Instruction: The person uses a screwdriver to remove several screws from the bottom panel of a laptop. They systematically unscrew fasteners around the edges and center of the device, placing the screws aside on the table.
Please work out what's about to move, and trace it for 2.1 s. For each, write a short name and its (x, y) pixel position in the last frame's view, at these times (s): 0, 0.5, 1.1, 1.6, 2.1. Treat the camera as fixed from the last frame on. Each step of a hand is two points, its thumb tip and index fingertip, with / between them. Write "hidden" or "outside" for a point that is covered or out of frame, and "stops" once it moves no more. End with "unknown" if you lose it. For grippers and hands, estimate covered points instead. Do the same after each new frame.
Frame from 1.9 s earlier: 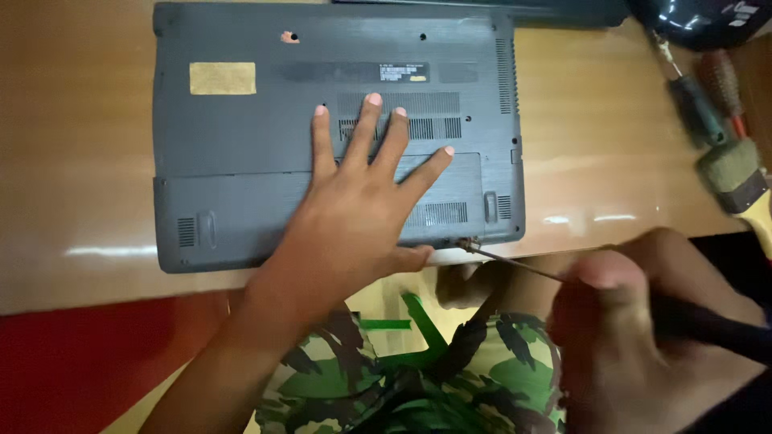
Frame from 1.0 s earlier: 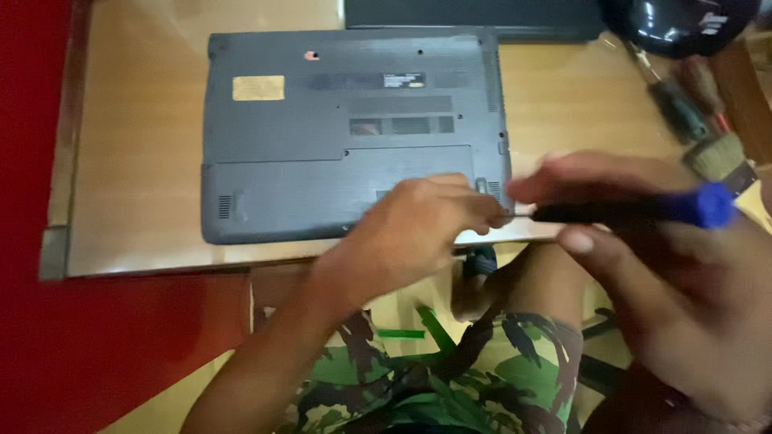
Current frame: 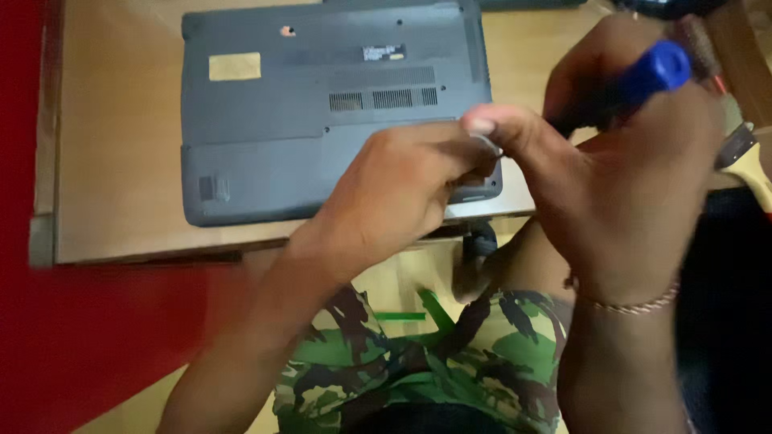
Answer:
long screwdriver with black handle, blue cap and magnet on its shaft: (569, 118) (552, 98) (541, 106) (536, 97) (545, 115)
left hand: (453, 184)/(484, 184) (476, 179)/(487, 166) (460, 177)/(487, 161) (422, 166)/(495, 179) (448, 185)/(492, 175)
right hand: (458, 121)/(563, 126) (492, 73)/(567, 132) (463, 73)/(528, 102) (484, 94)/(556, 61) (531, 113)/(542, 64)

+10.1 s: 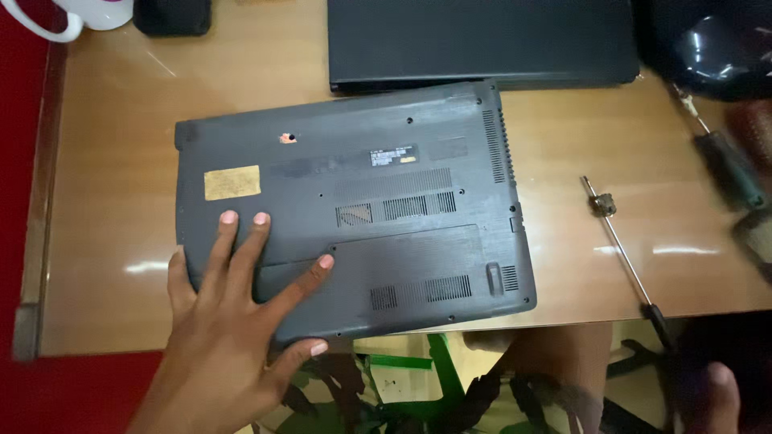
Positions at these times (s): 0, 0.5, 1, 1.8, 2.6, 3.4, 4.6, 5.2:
left hand: (325, 347)/(329, 268) (321, 363)/(322, 286) (305, 344)/(319, 280) (298, 302)/(303, 250) (263, 310)/(280, 291) (344, 362)/(293, 271) (352, 357)/(314, 256) (331, 360)/(311, 259)
right hand: (714, 365)/(735, 342) (436, 310)/(423, 278) (425, 302)/(423, 280) (355, 323)/(349, 279) (340, 314)/(321, 285) (333, 369)/(352, 251) (350, 365)/(365, 257) (352, 358)/(361, 258)

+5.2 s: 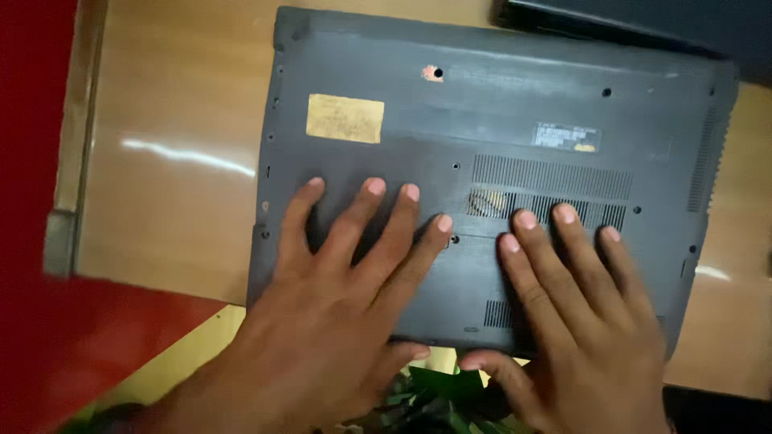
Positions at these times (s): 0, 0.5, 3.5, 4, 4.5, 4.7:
long screwdriver with black handle, blue cap and magnet on its shaft: outside outside hidden (625, 202) (674, 199) (712, 220)
left hand: (434, 356)/(446, 232) (424, 352)/(447, 235) (415, 346)/(432, 232) (418, 350)/(437, 235) (418, 355)/(440, 246) (431, 372)/(449, 249)
right hand: (465, 363)/(504, 243) (468, 377)/(519, 270) unknown

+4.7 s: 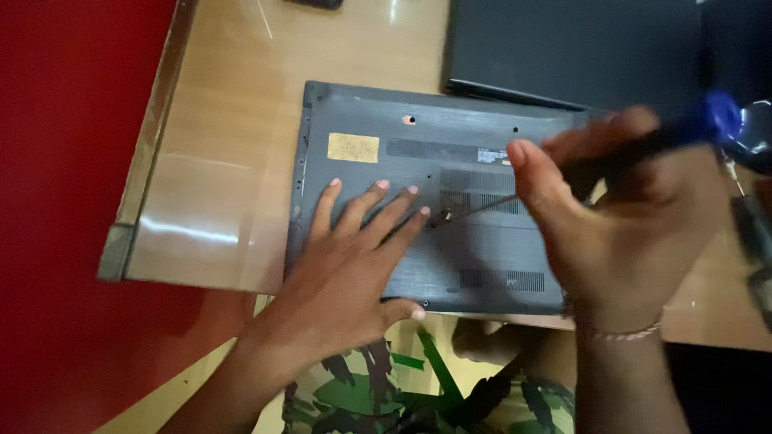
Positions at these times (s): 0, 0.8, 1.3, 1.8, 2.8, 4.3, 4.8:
long screwdriver with black handle, blue cap and magnet on its shaft: (573, 172) (533, 177) (550, 148) (561, 137) (507, 132) (551, 164) (610, 272)
left hand: (427, 317)/(432, 215) (426, 226)/(478, 226) (450, 212)/(502, 199) (480, 206)/(497, 200) (425, 205)/(482, 185) (497, 208)/(524, 179) (435, 199)/(447, 167)
right hand: (508, 141)/(548, 163) (560, 182)/(566, 121) (523, 186)/(559, 90) (505, 135)/(565, 124) (547, 160)/(614, 2) (566, 152)/(621, 99) unknown

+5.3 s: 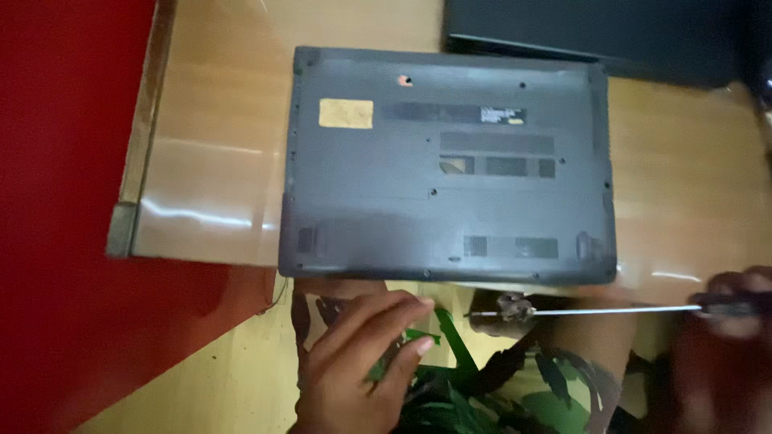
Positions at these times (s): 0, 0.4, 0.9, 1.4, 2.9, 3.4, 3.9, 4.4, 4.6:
long screwdriver with black handle, blue cap and magnet on its shaft: (669, 309) (665, 376) outside outside outside outside outside outside outside
left hand: (429, 342)/(429, 310) (480, 425)/(476, 415) outside outside outside outside outside outside outside
right hand: (769, 326)/outside outside outside outside outside outside outside outside outside

